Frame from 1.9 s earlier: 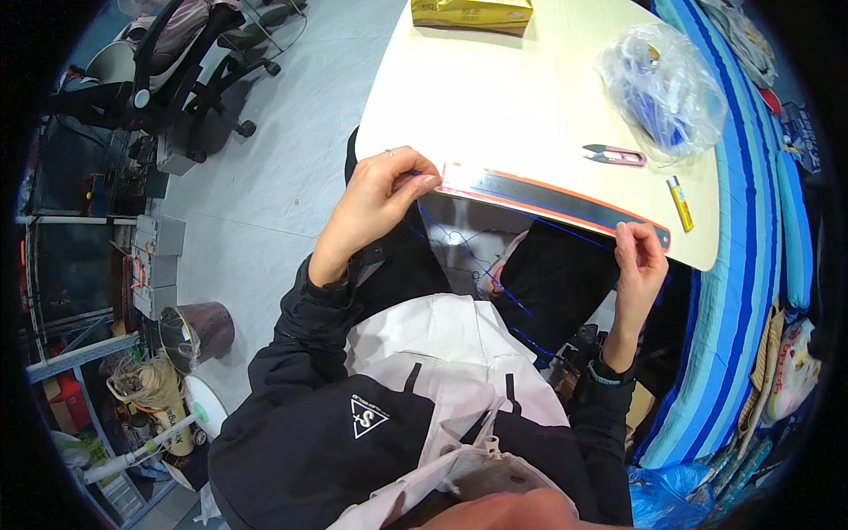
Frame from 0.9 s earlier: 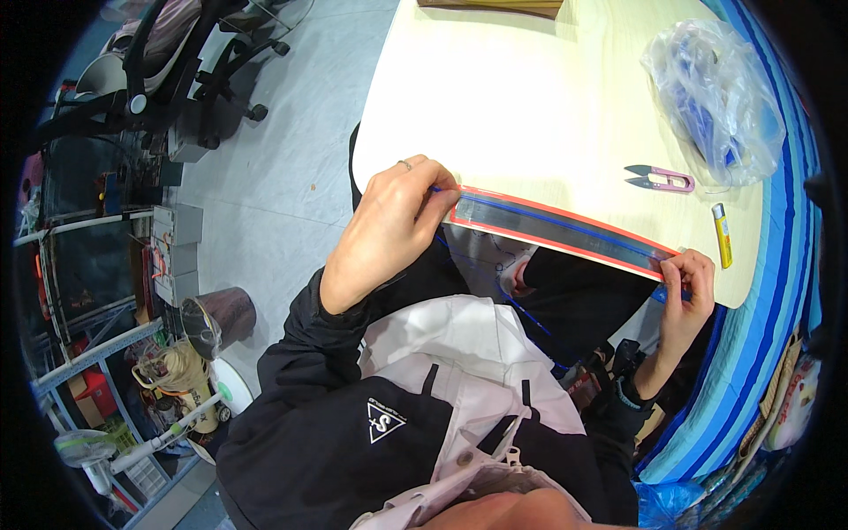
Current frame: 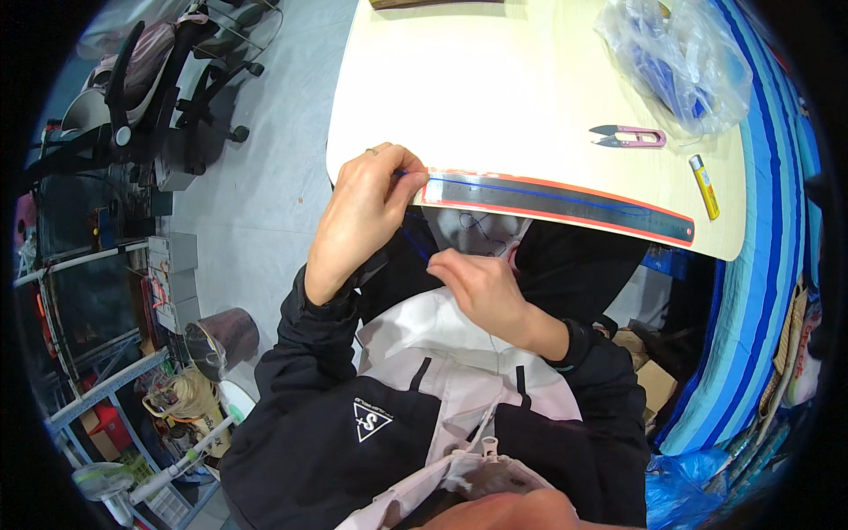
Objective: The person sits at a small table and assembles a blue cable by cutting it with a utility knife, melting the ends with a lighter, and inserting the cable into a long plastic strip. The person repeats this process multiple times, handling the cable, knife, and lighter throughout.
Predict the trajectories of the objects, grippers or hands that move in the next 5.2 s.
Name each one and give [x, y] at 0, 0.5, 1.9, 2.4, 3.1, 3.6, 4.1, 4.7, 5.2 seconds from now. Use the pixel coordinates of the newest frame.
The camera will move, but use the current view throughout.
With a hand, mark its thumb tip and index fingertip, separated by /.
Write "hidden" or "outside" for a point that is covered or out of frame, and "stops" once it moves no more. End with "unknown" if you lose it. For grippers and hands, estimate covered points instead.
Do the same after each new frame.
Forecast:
thin blue cord: [416, 242] [442, 182] [518, 194] [519, 193] [522, 195] [419, 193] [473, 252] [495, 310] [509, 254]
left hand: [421, 177]/[413, 174] [414, 177]/[409, 175] [407, 180]/[401, 177] [408, 178]/[403, 178] [408, 178]/[401, 178] [416, 195]/[414, 190] [455, 250]/[460, 245] [477, 281]/[478, 279] [492, 262]/[503, 257]
right hand: [433, 276]/[441, 265] [414, 333]/[414, 325] [622, 212]/[634, 214] [624, 217]/[637, 224] [623, 213]/[635, 223] [460, 250]/[477, 193] [492, 259]/[491, 260] [504, 347]/[503, 349] [551, 264]/[532, 265]

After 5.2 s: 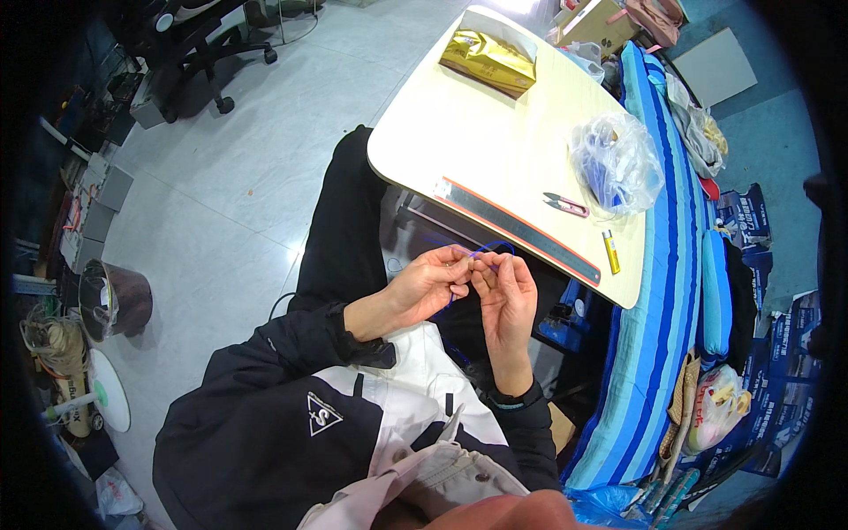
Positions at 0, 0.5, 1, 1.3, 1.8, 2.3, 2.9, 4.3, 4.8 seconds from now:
thin blue cord: [480, 252] [476, 255] [474, 283] [472, 280] [475, 276] [479, 284] [485, 278] [481, 265] [486, 272]
left hand: [463, 257]/[471, 256] [454, 258]/[459, 255] [461, 284]/[466, 288] [457, 270]/[465, 273] [454, 268]/[465, 272] [462, 283]/[465, 287] [473, 284]/[470, 293] [471, 268]/[471, 278] [470, 284]/[469, 284]
right hand: [510, 262]/[496, 261] [486, 270]/[485, 269] [479, 281]/[476, 270] [478, 286]/[478, 290] [484, 298]/[477, 292] [504, 276]/[489, 284] [533, 237]/[507, 238] [546, 234]/[504, 224] [546, 247]/[512, 245]

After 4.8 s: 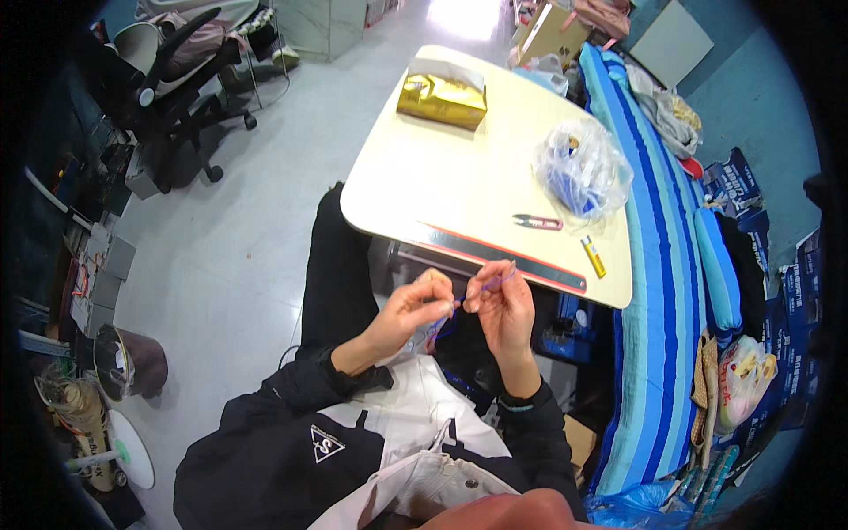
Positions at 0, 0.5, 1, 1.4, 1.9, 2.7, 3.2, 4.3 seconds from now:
thin blue cord: [462, 299] [492, 303] [442, 323] [461, 323] [479, 301] [444, 310] [449, 308] [431, 294]
pink thread snips: [538, 221] [538, 221] [538, 221] [538, 221] [538, 221] [538, 221] [538, 221] [453, 325]
left hand: [450, 313]/[449, 314] [453, 323]/[453, 320] [434, 297]/[432, 295] [446, 308]/[446, 305] [439, 313]/[444, 309] [430, 311]/[432, 310] [429, 307]/[428, 305] [422, 293]/[426, 297]
right hand: [515, 266]/[483, 271] [598, 282]/[579, 266] [435, 434]/[448, 427] [554, 394]/[523, 401] [616, 300]/[589, 303] [443, 316]/[440, 316] [463, 306]/[456, 320] [470, 318]/[446, 328]

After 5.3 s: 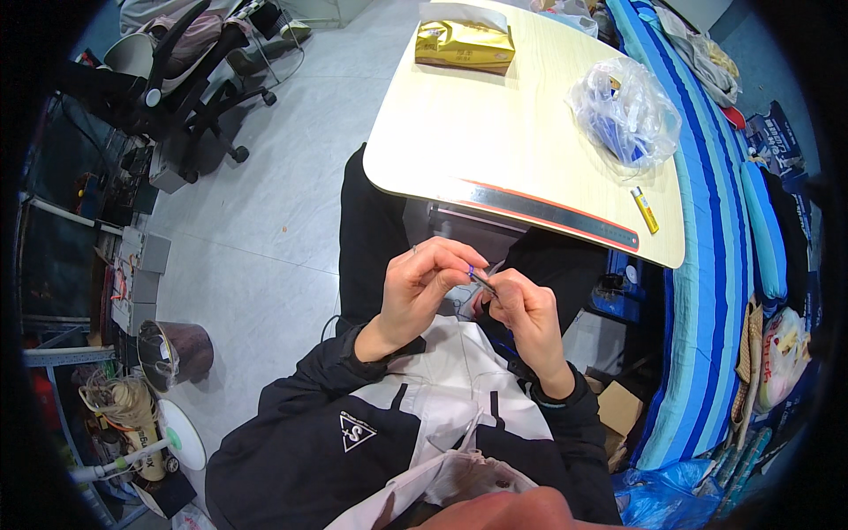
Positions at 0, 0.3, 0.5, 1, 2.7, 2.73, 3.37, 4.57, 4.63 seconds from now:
thin blue cord: [470, 272] [470, 272] [471, 273] [471, 273] [475, 270] [476, 270] [495, 292] [488, 282] [488, 282]
pink thread snips: [488, 286] [488, 287] [486, 288] [485, 285] [563, 160] stops
yellow lighter: [645, 209] [645, 209] [645, 209] [645, 209] [645, 209] [637, 197] [569, 270] [503, 289] [504, 289]
left hand: [465, 272]/[465, 279] [466, 271]/[464, 280] [467, 272]/[466, 280] [468, 274]/[465, 280] [467, 269]/[469, 277] [468, 269]/[469, 277] [488, 298]/[485, 290] [475, 288]/[478, 283] [474, 289]/[477, 283]
right hand: [501, 281]/[487, 299] [500, 282]/[485, 301] [499, 284]/[486, 299] [493, 287]/[487, 294] [610, 187]/[622, 173] [624, 191]/[637, 178] [591, 261]/[556, 266] [518, 270]/[499, 311] [516, 271]/[498, 310]

